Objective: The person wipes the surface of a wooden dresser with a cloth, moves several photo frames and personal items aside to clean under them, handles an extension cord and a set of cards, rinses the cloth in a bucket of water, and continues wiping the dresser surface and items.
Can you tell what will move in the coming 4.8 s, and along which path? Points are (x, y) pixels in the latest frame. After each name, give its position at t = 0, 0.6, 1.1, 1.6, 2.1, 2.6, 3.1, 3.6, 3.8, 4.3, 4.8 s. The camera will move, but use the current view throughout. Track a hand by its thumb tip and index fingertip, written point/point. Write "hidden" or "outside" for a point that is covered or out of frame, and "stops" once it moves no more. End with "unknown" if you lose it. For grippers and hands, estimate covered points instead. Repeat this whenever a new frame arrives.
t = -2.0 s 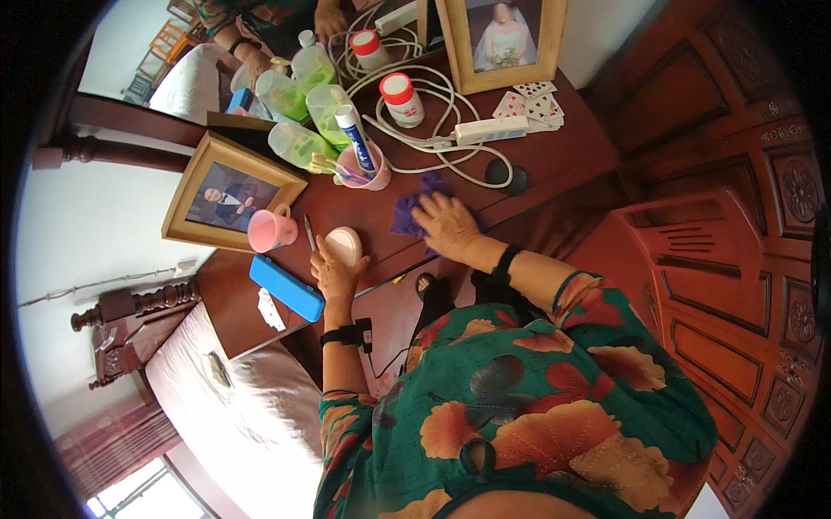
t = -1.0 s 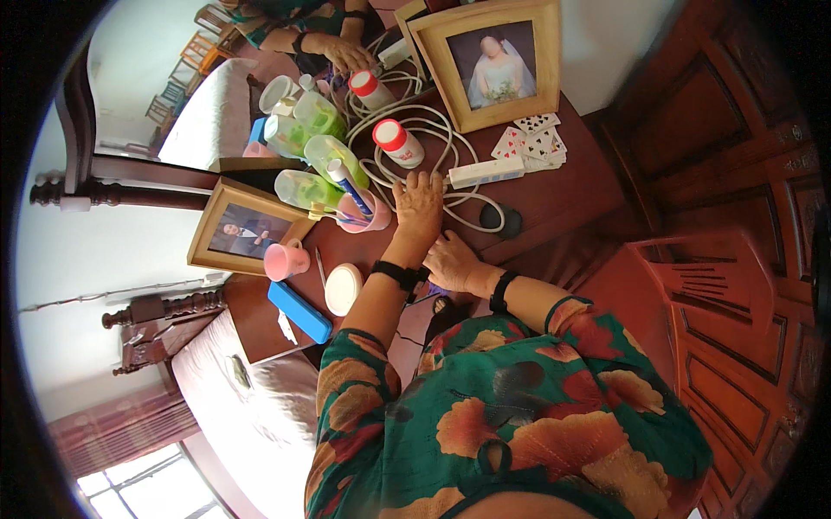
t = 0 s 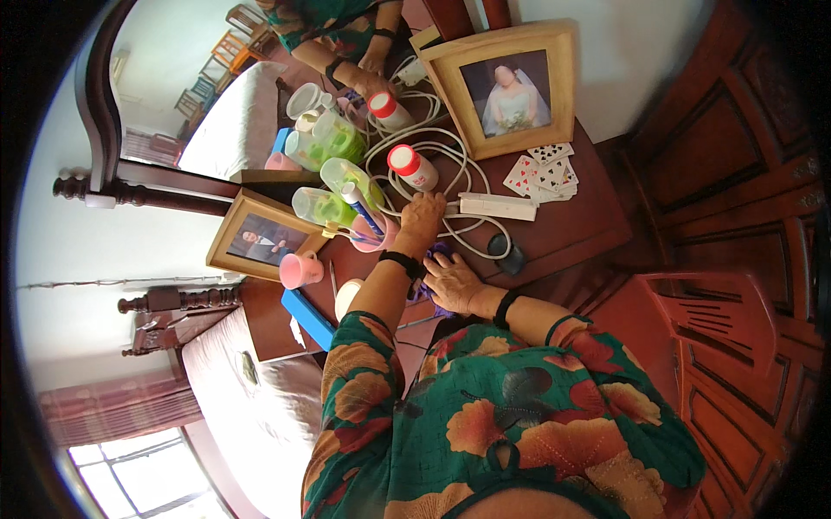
purple cloth: (432, 272) (428, 273) (421, 271) (419, 272) (418, 275) (417, 279) (421, 278) (419, 285) stops
white power strip with cord: (497, 206) (498, 203) (491, 173) (438, 96) (317, 68) (59, 329) outside (247, 513) (273, 493) (299, 511) (284, 496)
left hand: (434, 212)/(433, 205) (433, 200)/(436, 190) (420, 179)/(420, 169) (350, 155)/(348, 132) (263, 173)/(249, 149) (162, 305)/(165, 293) (175, 465)/(173, 456) (250, 481)/(254, 481) (285, 469)/(287, 469) (309, 494)/(310, 494) (301, 481)/(308, 483)
right hand: (435, 295)/(430, 277) (434, 293)/(425, 272) (433, 293)/(424, 273) (434, 292)/(424, 273) (435, 292)/(423, 271) (435, 290)/(424, 273) (439, 284)/(425, 265) (439, 284)/(412, 265) (405, 355)/(384, 330) (404, 416)/(391, 401) (372, 420)/(395, 416)

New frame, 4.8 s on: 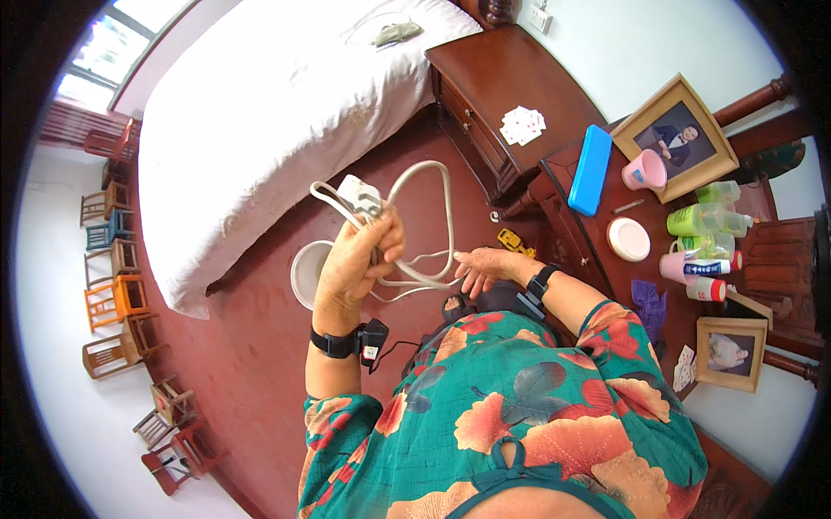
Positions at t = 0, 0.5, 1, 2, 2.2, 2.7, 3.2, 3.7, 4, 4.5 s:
white power strip with cord: (360, 196) (464, 118) (519, 1) (513, 11) (529, 20) (554, 57) (547, 90) stops
left hand: (387, 212)/(387, 226) (439, 239)/(430, 227) (465, 3)/(447, 23) (532, 13)/(529, 25) (541, 29)/(536, 33) (545, 80)/(545, 69) (535, 116)/(534, 107) outside outside outside
right hand: (457, 256)/(459, 278) (442, 145)/(434, 153) (572, 40)/(565, 33) (515, 58)/(515, 59) (523, 76)/(522, 68) (545, 127)/(548, 119) (543, 145)/(549, 138) (547, 167)/(553, 159) (549, 173)/(553, 165) (543, 163)/(549, 158)

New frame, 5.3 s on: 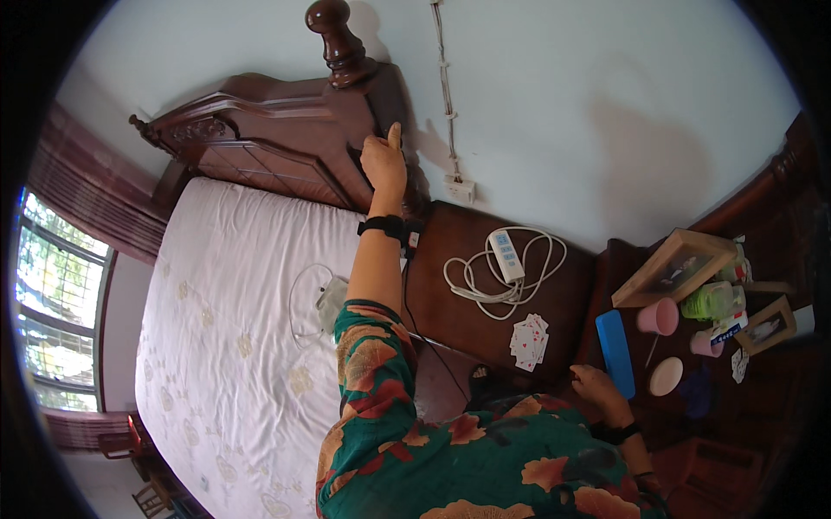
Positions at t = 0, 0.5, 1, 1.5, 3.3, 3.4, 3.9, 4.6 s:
purple cloth: (697, 391) (697, 391) (697, 391) (697, 391) (739, 394) (739, 392) (727, 392) (712, 381)
small black oval dish: hidden hidden hidden (719, 395) (719, 395) (719, 395) (714, 394) (686, 379)
left hand: (391, 125)/(383, 145) (382, 133)/(375, 143) (441, 248)/(440, 257) (495, 366)/(498, 367) (708, 392)/(705, 394) (709, 391)/(706, 393) (702, 396)/(714, 382) (675, 386)/(686, 364)
right hand: (573, 382)/(572, 367) (574, 383)/(572, 368) (577, 404)/(576, 392) (607, 416)/(603, 409) (740, 398)/(743, 394) (741, 396)/(744, 392) (720, 398)/(728, 389) (703, 387)/(711, 372)

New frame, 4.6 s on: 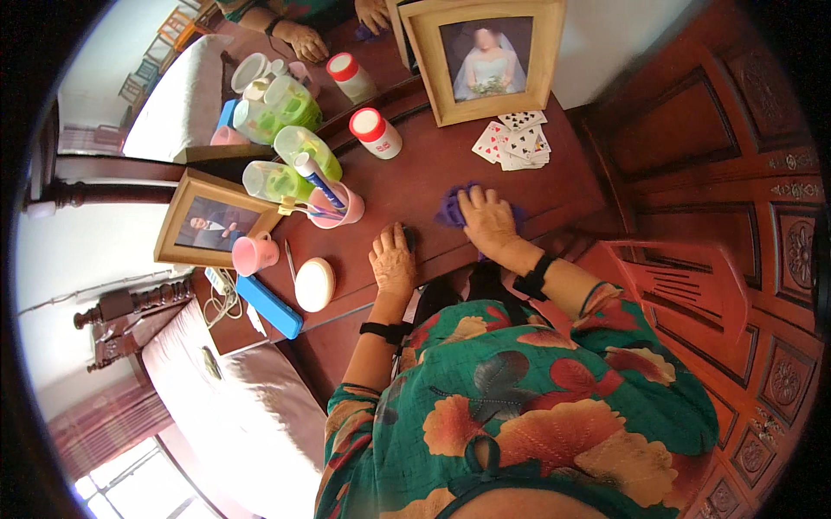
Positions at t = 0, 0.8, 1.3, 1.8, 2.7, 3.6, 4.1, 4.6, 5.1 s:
purple cloth: (467, 208) (430, 199) (422, 177) (376, 114) (381, 127) (414, 180) (409, 196) (388, 194) (337, 173)
small black oval dish: (405, 240) (404, 257) stops
white bottle with red cap: (375, 132) (375, 132) (372, 131) (371, 205) (370, 219) (387, 133) (396, 127) stops
pink cup with toothbrushes and toothpaste: (335, 205) (335, 205) (335, 205) (335, 205) (335, 205) (335, 205) (335, 205) (333, 208) (321, 223)
left hand: (412, 250)/(398, 222) (407, 182)/(365, 163) (399, 134)/(369, 126) (411, 215)/(368, 192) (408, 231)/(367, 206) (411, 141)/(380, 127) (423, 158)/(379, 136) (363, 210)/(302, 220) (346, 218)/(289, 229)
right hand: (471, 218)/(465, 193) (438, 225)/(424, 191) (437, 195)/(429, 174) (405, 128)/(412, 108) (401, 159)/(389, 139) (436, 213)/(417, 197) (441, 225)/(425, 201) (434, 205)/(417, 189) (369, 177)/(358, 159)

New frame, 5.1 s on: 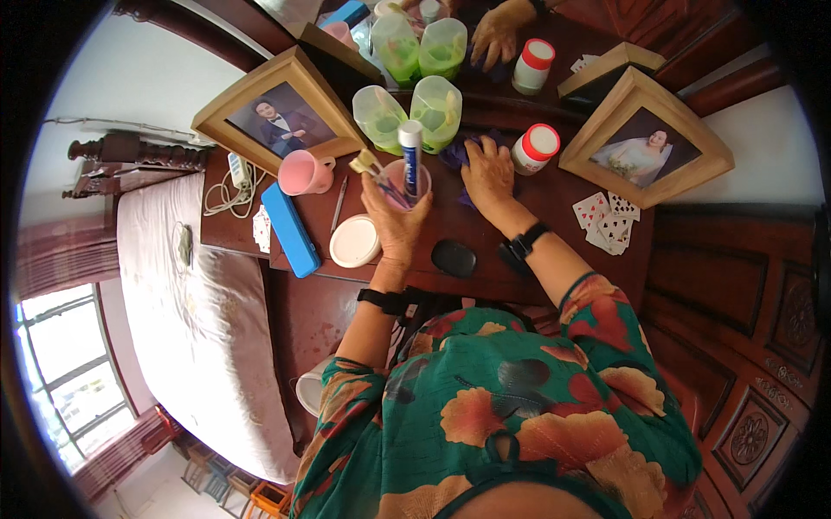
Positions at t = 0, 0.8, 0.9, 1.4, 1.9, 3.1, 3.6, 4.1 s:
purple cloth: (470, 162) (473, 190) (468, 167) (447, 199) (436, 184) (511, 206) (485, 217) (500, 207)
small black oval dish: (454, 258) (454, 258) (454, 258) (458, 262) (456, 257) (429, 192) stops
pink cup with toothbrushes and toothpaste: (404, 187) (361, 178) stops
left hand: (429, 195)/(364, 172) (386, 186)/(324, 176) (383, 196)/(328, 184) (453, 284)/(459, 239) (449, 275)/(452, 235) (433, 205)/(411, 177) (422, 294)/(437, 297) (452, 284)/(466, 285)
right hand: (466, 167)/(467, 145) (476, 193)/(463, 170) (473, 181)/(462, 156) (453, 206)/(439, 191) (447, 191)/(431, 176) (518, 216)/(510, 190) (487, 231)/(475, 211) (501, 214)/(497, 192)

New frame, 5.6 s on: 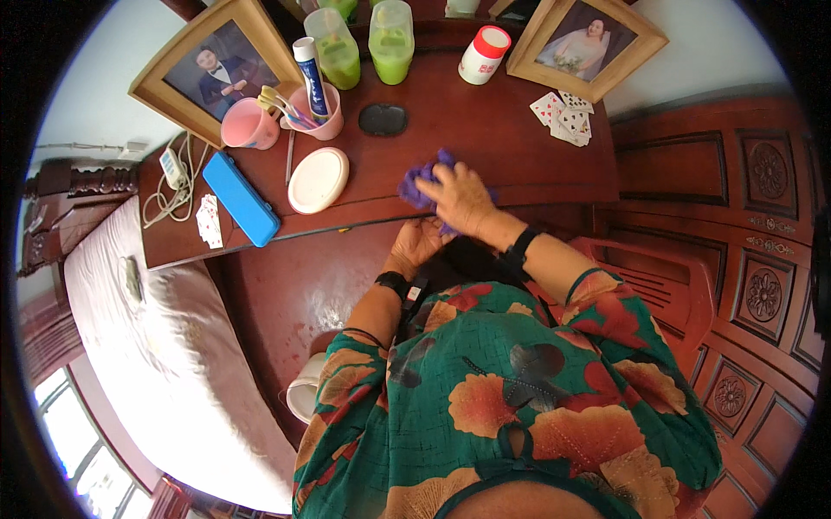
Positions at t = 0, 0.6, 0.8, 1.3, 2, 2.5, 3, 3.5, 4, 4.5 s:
purple cloth: (430, 187) (454, 140) (398, 187) (471, 166) (485, 171) stops
wooden frame with bride photo: (583, 42) (583, 42) (583, 42) (583, 42) (583, 42) (584, 40) (624, 55) (523, 53) (474, 55) (477, 51)
left hand: (423, 205)/(445, 202) (403, 213)/(424, 212) (388, 219)/(409, 217) (393, 222)/(395, 236) (435, 159)/(448, 160) (464, 148)/(475, 149) (463, 154)/(464, 154) (421, 130)/(421, 129) (386, 125)/(391, 126) (379, 118)/(386, 122)
right hand: (440, 201)/(420, 184) (457, 145)/(445, 124) (406, 200)/(390, 188) (481, 171)/(475, 150) (618, 63)/(623, 65) (623, 47)/(607, 39) (666, 81)/(657, 69) (582, 68)/(569, 60) (529, 59)/(516, 54) (536, 60)/(520, 47)

